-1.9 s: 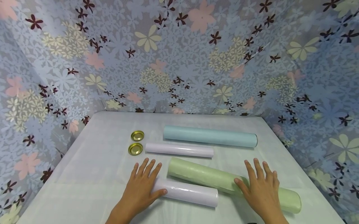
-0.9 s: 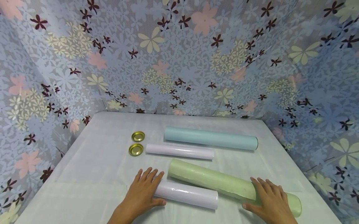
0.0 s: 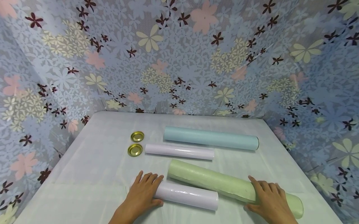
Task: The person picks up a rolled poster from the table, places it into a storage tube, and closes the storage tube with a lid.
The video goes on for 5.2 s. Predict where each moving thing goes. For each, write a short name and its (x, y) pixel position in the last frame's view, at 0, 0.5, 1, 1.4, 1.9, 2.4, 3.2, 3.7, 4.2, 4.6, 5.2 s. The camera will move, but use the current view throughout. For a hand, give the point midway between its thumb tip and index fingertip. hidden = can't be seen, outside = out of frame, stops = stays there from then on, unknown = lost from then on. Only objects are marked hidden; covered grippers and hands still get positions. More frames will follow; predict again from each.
thick rolled white poster: (174, 193) (174, 193) (174, 193) (174, 193) (174, 193) (171, 191) (156, 182) (148, 181) (143, 179) (138, 177) (132, 171)
light green storage tube: (233, 187) (233, 187) (233, 187) (233, 187) (233, 187) (234, 185) (234, 177) (235, 172) (236, 170) (237, 168) (240, 166)
left hand: (168, 189) (168, 188) (168, 188) (167, 188) (167, 188) (164, 187) (151, 181) (143, 179) (138, 177) (134, 176) (128, 171)
right hand: (250, 192) (250, 192) (251, 193) (251, 192) (250, 191) (251, 190) (251, 182) (252, 177) (253, 175) (255, 174) (257, 172)

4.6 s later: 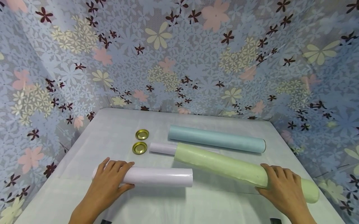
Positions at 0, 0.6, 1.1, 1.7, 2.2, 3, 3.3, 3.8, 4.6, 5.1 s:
thick rolled white poster: (143, 176) (137, 170) (134, 165) (128, 164) (124, 161) (123, 157) (123, 156) (125, 155) (126, 156) (128, 156)
light green storage tube: (244, 171) (247, 169) (249, 168) (255, 166) (256, 166) (256, 167) (255, 167) (254, 168) (251, 170) (249, 170)
left hand: (139, 174) (133, 170) (130, 164) (125, 164) (121, 161) (121, 157) (121, 156) (124, 154) stops
right hand: (262, 178) (265, 175) (267, 174) (274, 172) (275, 172) (276, 172) (276, 173) (274, 173) stops

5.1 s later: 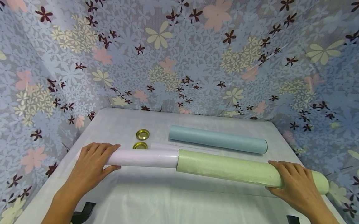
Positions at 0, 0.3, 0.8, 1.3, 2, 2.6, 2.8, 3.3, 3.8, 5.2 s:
thick rolled white poster: (128, 157) (130, 158) (132, 158) (137, 158) (143, 157) (151, 157) (154, 157) (157, 156) (155, 156) (155, 159)
light green storage tube: (250, 171) (250, 171) (249, 170) (247, 169) (243, 167) (239, 165) (237, 165) (233, 163) (229, 162) (230, 163)
left hand: (126, 156) (126, 156) (129, 156) (132, 156) (138, 155) (145, 155) (147, 156) (152, 155) (158, 156) (160, 159)
right hand: (272, 176) (272, 176) (271, 175) (269, 173) (263, 170) (261, 168) (259, 167) (255, 166) (251, 165) (251, 166)

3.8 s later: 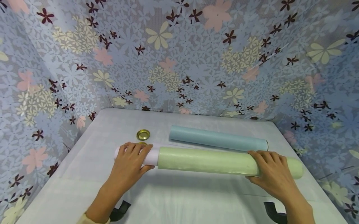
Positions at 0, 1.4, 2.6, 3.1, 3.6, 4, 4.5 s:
left hand: (158, 157) (160, 159) (136, 155) (133, 156) (132, 157) (134, 158) (142, 158)

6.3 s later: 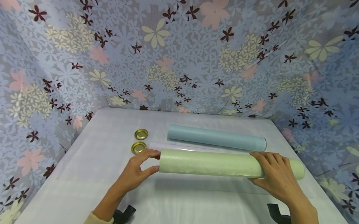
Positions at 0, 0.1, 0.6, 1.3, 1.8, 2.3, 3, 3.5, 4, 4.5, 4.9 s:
light green storage tube: (232, 164) (232, 164) (233, 164) (238, 166) stops
left hand: (166, 161) (166, 161) (166, 160) (150, 151) (147, 147) (148, 146) (148, 147) (148, 147) (148, 147) (145, 143) (142, 141)
right hand: (252, 166) (254, 165) (252, 168) (260, 168) (259, 169) (258, 171) (259, 171) (259, 171) (262, 171) stops

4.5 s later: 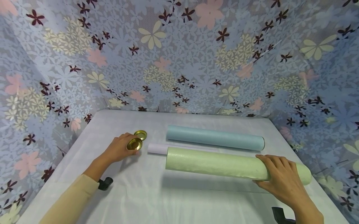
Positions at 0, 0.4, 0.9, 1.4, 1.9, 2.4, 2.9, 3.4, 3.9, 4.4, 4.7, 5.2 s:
round gold metal lid: (135, 145) (132, 143) (131, 146) (136, 150) (145, 154) (153, 157) (158, 158) (160, 160) (160, 161) stops
left hand: (143, 144) (141, 142) (140, 145) (145, 149) (152, 152) (160, 156) (164, 157) (166, 158) (168, 161) (169, 163) (170, 164) (167, 163)
right hand: (260, 169) (260, 168) (261, 168) (261, 167) (261, 167) (256, 167) (258, 166) (257, 166) (252, 168) (255, 167) stops

